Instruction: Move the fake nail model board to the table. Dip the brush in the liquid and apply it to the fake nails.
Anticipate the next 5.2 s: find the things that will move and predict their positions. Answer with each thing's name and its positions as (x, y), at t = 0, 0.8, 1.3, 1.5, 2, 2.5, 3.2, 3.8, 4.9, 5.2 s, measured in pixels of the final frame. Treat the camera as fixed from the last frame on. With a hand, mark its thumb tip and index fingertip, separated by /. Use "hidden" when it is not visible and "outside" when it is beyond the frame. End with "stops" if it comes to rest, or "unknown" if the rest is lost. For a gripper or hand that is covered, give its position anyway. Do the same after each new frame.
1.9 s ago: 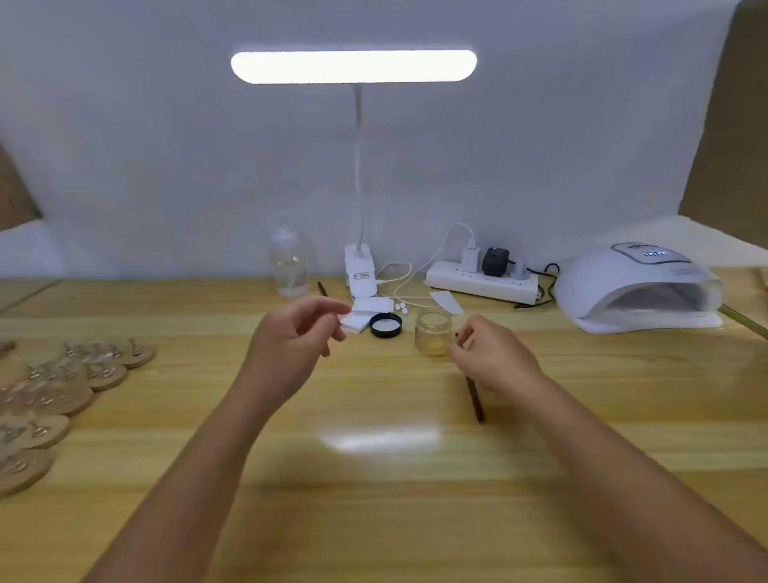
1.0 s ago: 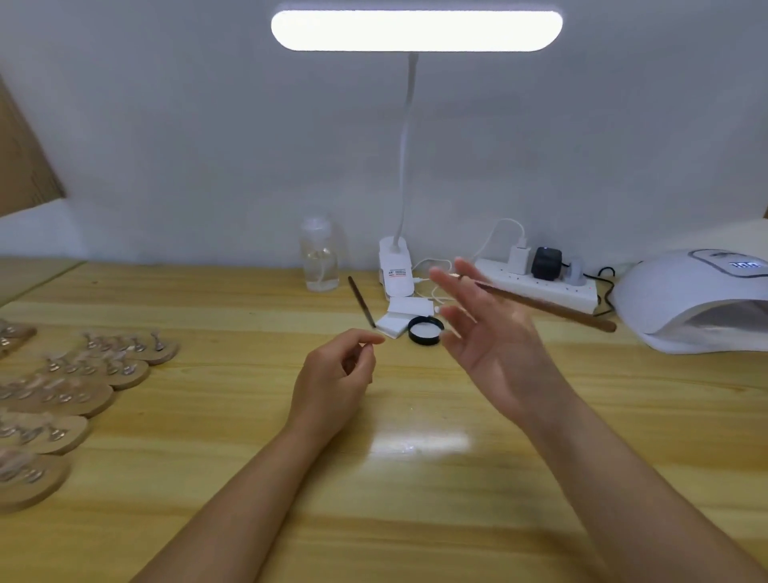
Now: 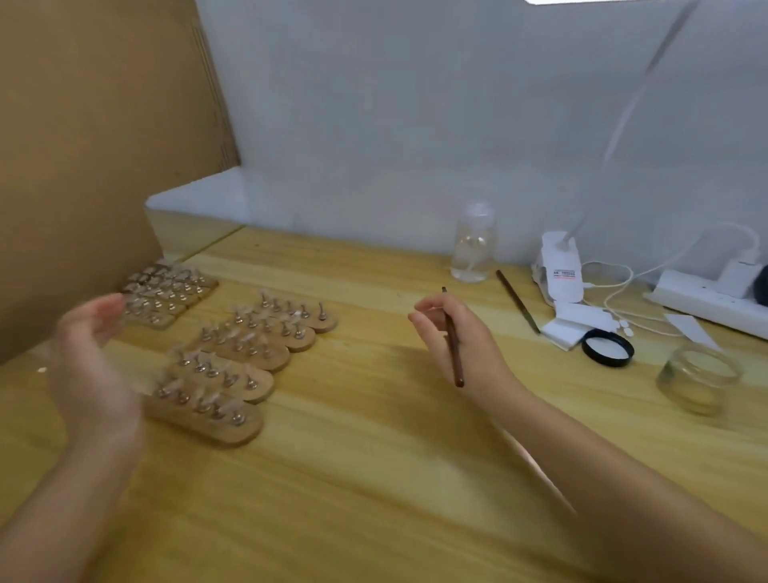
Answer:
brown-handled nail brush: (452, 339) (307, 292) (382, 293) (437, 293) (528, 299) outside outside (767, 322) outside outside
oval wooden nail model board: (202, 415) (212, 414) (307, 407) (374, 413) (506, 431) (505, 430) outside outside stops
oval wooden nail model board: (218, 376) (223, 374) (313, 370) (376, 373) (485, 382) stops
oval wooden nail model board: (242, 351) (242, 348) (326, 344) (384, 348) (479, 354) stops
oval wooden nail model board: (270, 332) (272, 330) (350, 327) (407, 332) (492, 336) stops
oval wooden nail model board: (296, 315) (286, 310) (358, 307) (412, 311) (492, 315) (502, 317) stops
fake nail on metal stand: (162, 388) hidden hidden hidden hidden (442, 391) (635, 425) (636, 420) (628, 411) (629, 411)
fake nail on metal stand: (182, 394) hidden hidden hidden hidden (466, 399) (679, 432) (676, 424) stops
left hand: (88, 314)/(119, 292) (128, 321)/(180, 314) (235, 317)/(271, 311) (303, 322)/(327, 309) (411, 336)/(400, 314) (446, 410)/(444, 368) (686, 458)/(668, 408) (656, 431)/(662, 423) (640, 417)/(655, 415) (639, 416)/(651, 409)
right hand: (414, 313)/(410, 314) (285, 279)/(303, 291) (361, 280)/(376, 289) (415, 281)/(430, 292) (502, 289)/(505, 289) outside/(692, 322) outside (691, 312)/(727, 345) outside outside/(765, 466)

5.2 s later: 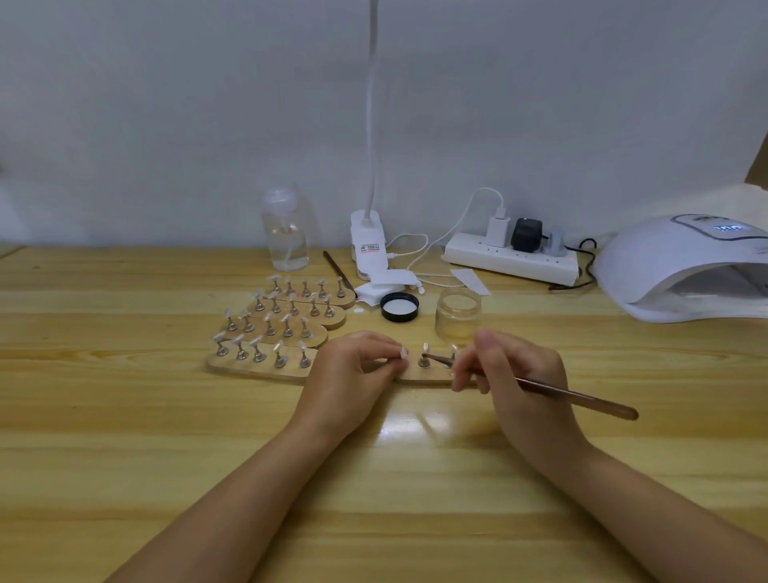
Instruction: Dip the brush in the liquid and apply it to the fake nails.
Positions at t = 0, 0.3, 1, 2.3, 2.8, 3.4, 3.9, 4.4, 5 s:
brown-handled nail brush: (530, 385) (522, 386) (517, 393) (511, 379) (529, 375) (504, 385) (509, 391) (503, 389) (504, 388)
right hand: (473, 330)/(453, 371) (481, 329)/(447, 362) (467, 334)/(438, 376) (466, 330)/(435, 368) (485, 321)/(450, 357) (458, 335)/(434, 370) (455, 335)/(435, 380) stops

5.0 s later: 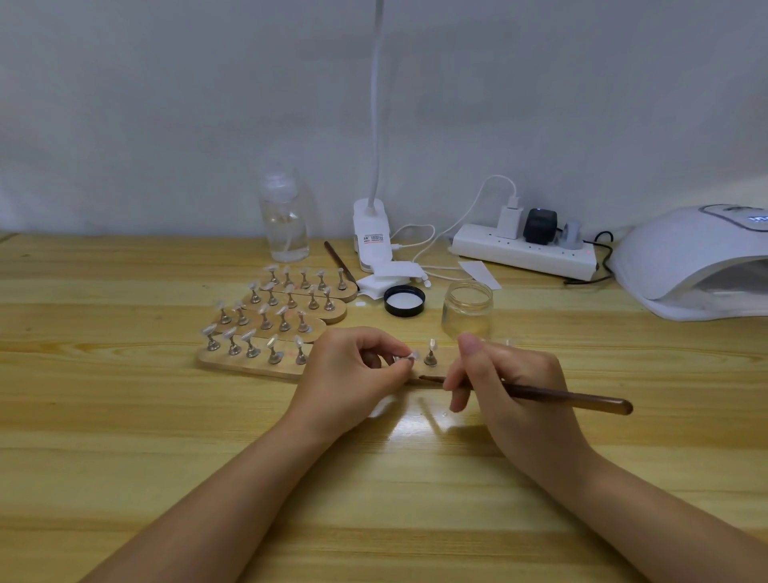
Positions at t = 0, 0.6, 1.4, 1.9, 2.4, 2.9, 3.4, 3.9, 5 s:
brown-handled nail brush: (523, 392) (528, 387) (530, 381) (533, 382) (534, 384) (524, 383) (522, 383) (536, 381) (543, 379)
right hand: (465, 337)/(443, 386) (466, 329)/(445, 378) (473, 327)/(445, 364) (469, 322)/(445, 367) (467, 328)/(441, 369) (459, 332)/(437, 375) (456, 332)/(437, 374) (460, 323)/(447, 375) (479, 315)/(450, 366)

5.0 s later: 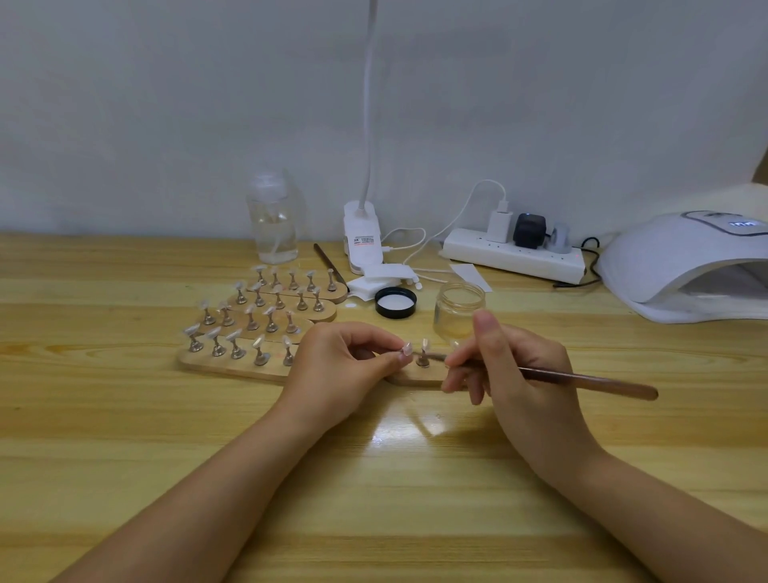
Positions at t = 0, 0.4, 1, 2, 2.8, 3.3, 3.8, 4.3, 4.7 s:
brown-handled nail brush: (540, 375) (519, 379) (522, 383) (521, 385) (519, 383) (520, 383) (526, 381) (527, 377) (537, 376)
right hand: (474, 311)/(444, 364) (454, 323)/(435, 371) (457, 331)/(435, 380) (455, 327)/(435, 379) (458, 327)/(433, 375) (458, 328)/(433, 378) (461, 329)/(438, 380) (461, 322)/(438, 373) (474, 313)/(444, 365)

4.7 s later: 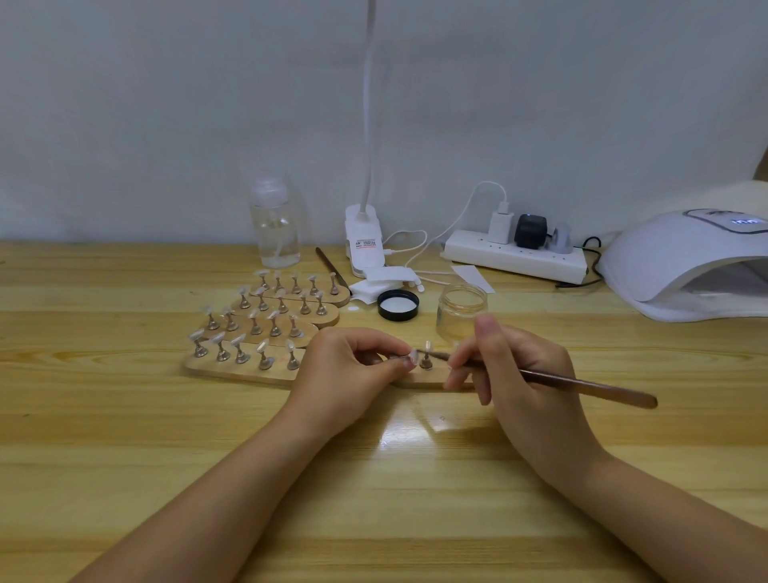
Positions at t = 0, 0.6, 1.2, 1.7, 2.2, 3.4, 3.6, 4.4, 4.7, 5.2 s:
brown-handled nail brush: (540, 377) (539, 375) (554, 370) (560, 363) (558, 362) (600, 264) (543, 237) (534, 233) (553, 235) (606, 287)
left hand: (420, 357)/(422, 351) (421, 355)/(423, 352) (418, 347)/(421, 338) (412, 350)/(414, 344) (417, 355)/(415, 332) (439, 365)/(424, 309) (447, 368)/(437, 318) (437, 361)/(435, 352) (437, 360)/(437, 353) (434, 362)/(438, 362)
right hand: (477, 315)/(448, 367) (472, 312)/(448, 371) (498, 299)/(462, 353) (513, 302)/(468, 344) (513, 299)/(472, 346) (547, 211)/(546, 259) (490, 204)/(517, 254) (493, 205)/(508, 244) (516, 202)/(525, 245) (592, 221)/(519, 270)

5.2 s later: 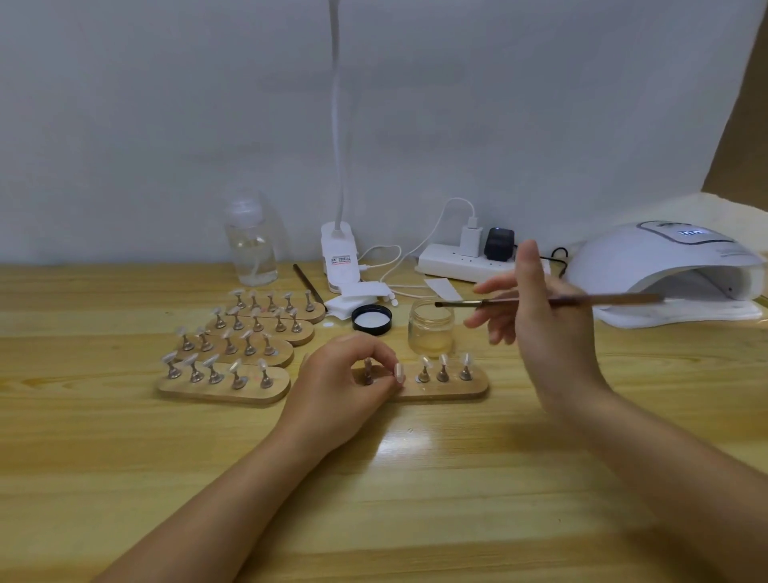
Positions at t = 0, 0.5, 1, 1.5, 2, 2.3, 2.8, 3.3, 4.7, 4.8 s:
brown-handled nail brush: (550, 302) (519, 386) (515, 392) (517, 399) (500, 388) (499, 388) (522, 389) (502, 390) (502, 399) (490, 390)
fake nail on metal stand: (397, 374) (398, 352) (393, 351) (393, 351) (391, 348) (389, 349) (385, 344) (385, 345) stops
left hand: (402, 375)/(403, 376) (398, 358)/(408, 346) (395, 357)/(402, 343) (392, 355)/(402, 342) (393, 355)/(400, 341) (389, 353)/(399, 341) (387, 348)/(394, 340) (390, 347)/(386, 349) stops
right hand: (533, 242)/(474, 287) (481, 320)/(430, 352) (472, 330)/(426, 362) (467, 338)/(424, 379) (453, 331)/(417, 359) (460, 331)/(417, 356) (478, 331)/(433, 367) (462, 333)/(422, 341) (461, 339)/(412, 368) (455, 336)/(408, 361)

